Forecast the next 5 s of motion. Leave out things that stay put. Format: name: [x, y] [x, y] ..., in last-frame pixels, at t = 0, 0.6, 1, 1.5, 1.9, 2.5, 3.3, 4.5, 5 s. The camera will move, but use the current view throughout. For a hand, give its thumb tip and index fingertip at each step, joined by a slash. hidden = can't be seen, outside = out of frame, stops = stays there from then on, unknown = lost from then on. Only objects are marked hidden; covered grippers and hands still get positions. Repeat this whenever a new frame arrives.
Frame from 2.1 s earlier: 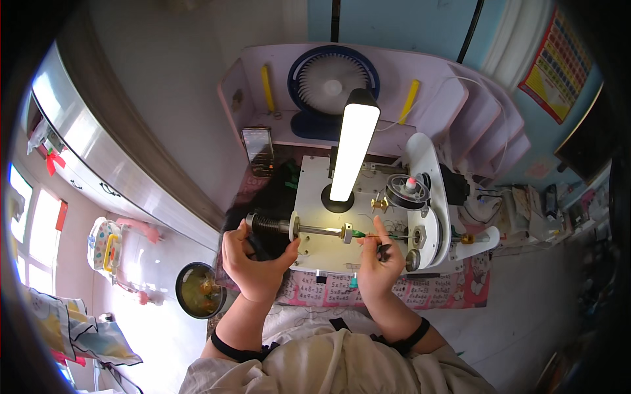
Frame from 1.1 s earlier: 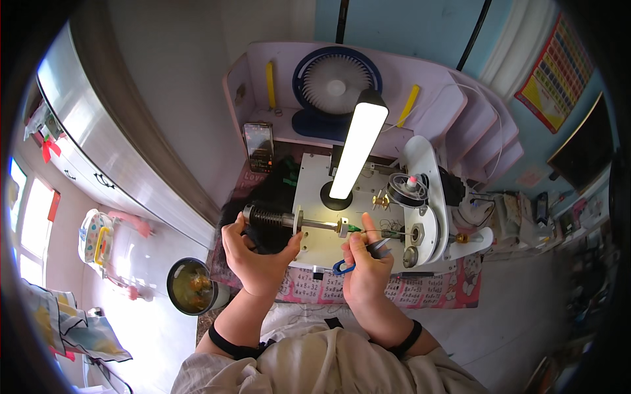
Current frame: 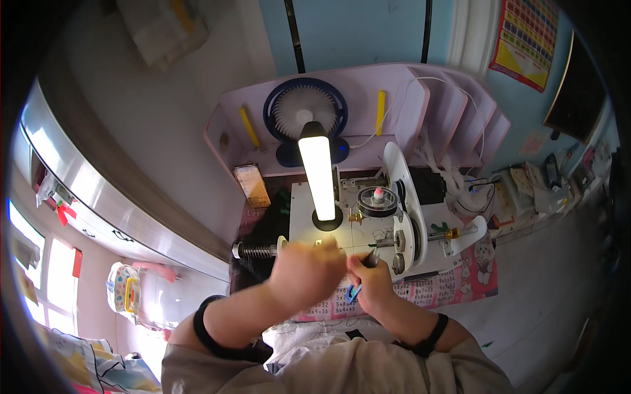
blue-handled thread snips: [363, 275] [360, 280] [357, 274] [353, 265] [362, 280] [360, 274] [361, 290] [358, 340] [369, 284]
thin strand of dark hair: hidden hidden hidden hidden hidden hidden [331, 284] [295, 319] [339, 269]
left hand: [341, 269]/[333, 269] [351, 266]/[348, 263] [342, 252]/[339, 249] [341, 238]/[340, 234] [348, 271]/[344, 268] [361, 241]/[363, 237] [326, 288]/[324, 263] [300, 341]/[309, 335] [333, 272]/[334, 250]
right hand: [349, 257]/[346, 261] [354, 258]/[353, 264] [347, 255]/[345, 260] [340, 246]/[343, 249] [352, 257]/[349, 261] [369, 245]/[362, 252] [358, 261]/[354, 263] [333, 333]/[331, 328] [356, 267]/[352, 266]

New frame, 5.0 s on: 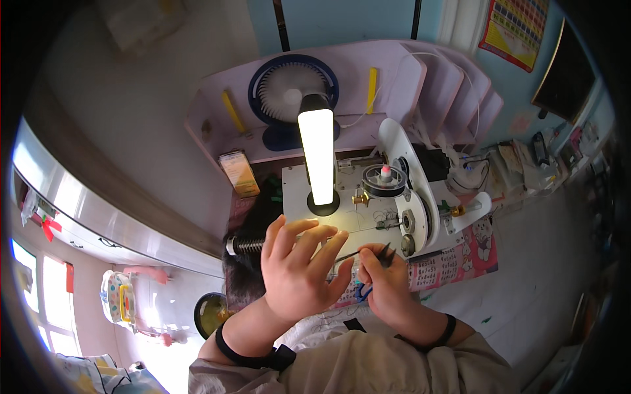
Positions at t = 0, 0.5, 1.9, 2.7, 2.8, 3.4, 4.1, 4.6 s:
blue-handled thread snips: [378, 269] [368, 260] [379, 250] [356, 264] [354, 264] [316, 296] [316, 302] [318, 306]
thin strand of dark hair: [347, 256] [357, 238] [359, 239] [361, 236] [361, 237] [357, 233] stops
left hand: [342, 260]/[342, 237] [347, 240]/[353, 229] [351, 238]/[351, 234] [354, 234]/[349, 234] stops
right hand: [363, 252]/[358, 252] [362, 236]/[358, 235] [362, 238]/[362, 236] [349, 246]/[345, 239] [347, 248]/[340, 242] [312, 261]/[307, 273] [309, 269]/[301, 283] [310, 271]/[302, 287]

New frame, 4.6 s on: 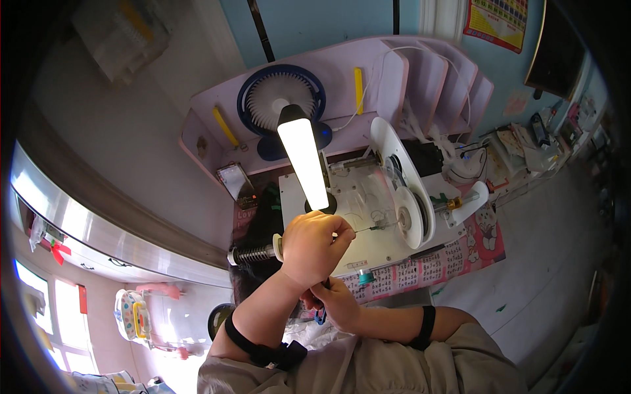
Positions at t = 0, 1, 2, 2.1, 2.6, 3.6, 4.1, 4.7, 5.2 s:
blue-handled thread snips: [321, 309] [337, 296] [372, 285] [373, 285] [378, 290] hidden hidden [302, 316] [263, 287]
thin strand of dark hair: [359, 230] [350, 244] stops
black hair bundle with green tape: hidden hidden hidden hidden hidden hidden [266, 235] [261, 272] [263, 289]
left hand: [350, 234]/[345, 238] [350, 246]/[344, 224] [348, 242]/[356, 240] [349, 242]/[354, 240] [297, 325]/[300, 319] [259, 234]/[255, 229] [270, 228]/[266, 226] [249, 269]/[242, 263] [261, 278]/[257, 277]
right hand: [311, 276]/[305, 292] [322, 297]/[317, 297] [358, 287]/[357, 277] [358, 287]/[357, 277] [359, 292]/[358, 292] [376, 301]/[372, 300] [370, 306]/[367, 301] [293, 320]/[275, 307] [265, 283]/[253, 280]

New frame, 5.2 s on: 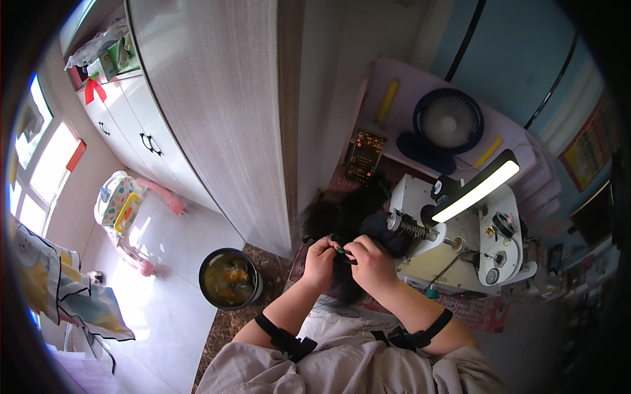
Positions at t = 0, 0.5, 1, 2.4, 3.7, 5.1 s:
blue-handled thread snips: [352, 261] [361, 284] hidden [429, 310] [485, 359] [483, 353]
black hair bundle with green tape: [341, 262] [335, 260] [345, 240] [357, 262] [451, 330] [459, 339]
left hand: [336, 251]/[337, 248] [315, 252]/[320, 242] [330, 222]/[343, 206] [337, 198]/[332, 178] [461, 333]/[459, 326] [456, 342]/[470, 331]
right hand: [354, 258]/[349, 250] [367, 278]/[358, 269] [358, 279]/[353, 269] [415, 301]/[410, 292] [468, 346]/[482, 340] [467, 335]/[482, 331]

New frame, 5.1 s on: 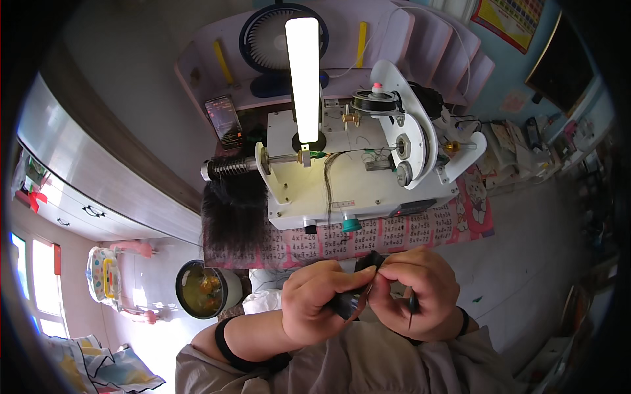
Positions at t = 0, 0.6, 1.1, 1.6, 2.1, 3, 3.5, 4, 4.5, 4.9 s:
blue-handled thread snips: [411, 302] [417, 298] [423, 280] [414, 287] [410, 274] [409, 279] [427, 271] [408, 274] [403, 273] [520, 244]
black hair bundle with green tape: [355, 288] [353, 279] [355, 284] [354, 284] [350, 281] [358, 285] [350, 290] [349, 297] [335, 281] [251, 270]
strip of green tape: hidden hidden hidden hidden [381, 272] [389, 283] [386, 275] [387, 277] [383, 265] [524, 228]
left hand: [367, 288]/[369, 271] [365, 288]/[368, 271] [369, 297]/[375, 281] [368, 293]/[371, 281] [356, 279]/[359, 279] [356, 283]/[361, 275] [354, 293]/[353, 284] [361, 298]/[357, 290] [329, 278]/[323, 274] [214, 239]/[214, 233]
right hand: [374, 277]/[385, 268] [377, 278]/[387, 269] [382, 284]/[399, 277] [377, 280]/[392, 274] [395, 275]/[392, 269] [411, 275]/[402, 275] [426, 294]/[408, 268] [397, 265]/[392, 272] [414, 244]/[407, 255] [518, 227]/[517, 231]

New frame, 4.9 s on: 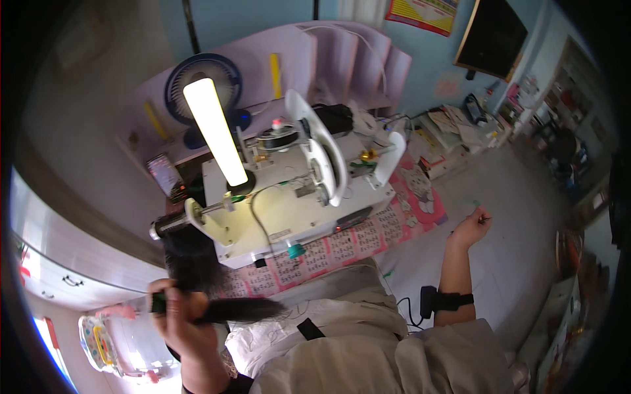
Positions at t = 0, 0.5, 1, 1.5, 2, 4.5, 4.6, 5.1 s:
blue-handled thread snips: [477, 221] [383, 248] [337, 269] [310, 290] [337, 256] [324, 286] [323, 286] [353, 240]
black hair bundle with green tape: [207, 309] [281, 291] [301, 296] [289, 308] [258, 304] [288, 294] [289, 294] [297, 283]
strip of green tape: [477, 205] [385, 225] [376, 236] [376, 236] [376, 236] [376, 236] [376, 236] hidden
left hand: [170, 289]/[170, 284] [288, 302]/[273, 266] [314, 316]/[291, 265] [307, 316]/[285, 274] [174, 296]/[177, 292] [264, 301]/[281, 298] [266, 301]/[283, 297] [294, 311]/[286, 287]
right hand: [471, 206]/[470, 210] [380, 244]/[383, 240] [312, 284]/[303, 269] [286, 305]/[279, 293] [319, 251]/[312, 247] [315, 297]/[314, 289] [315, 291]/[313, 281] [306, 257]/[318, 249]

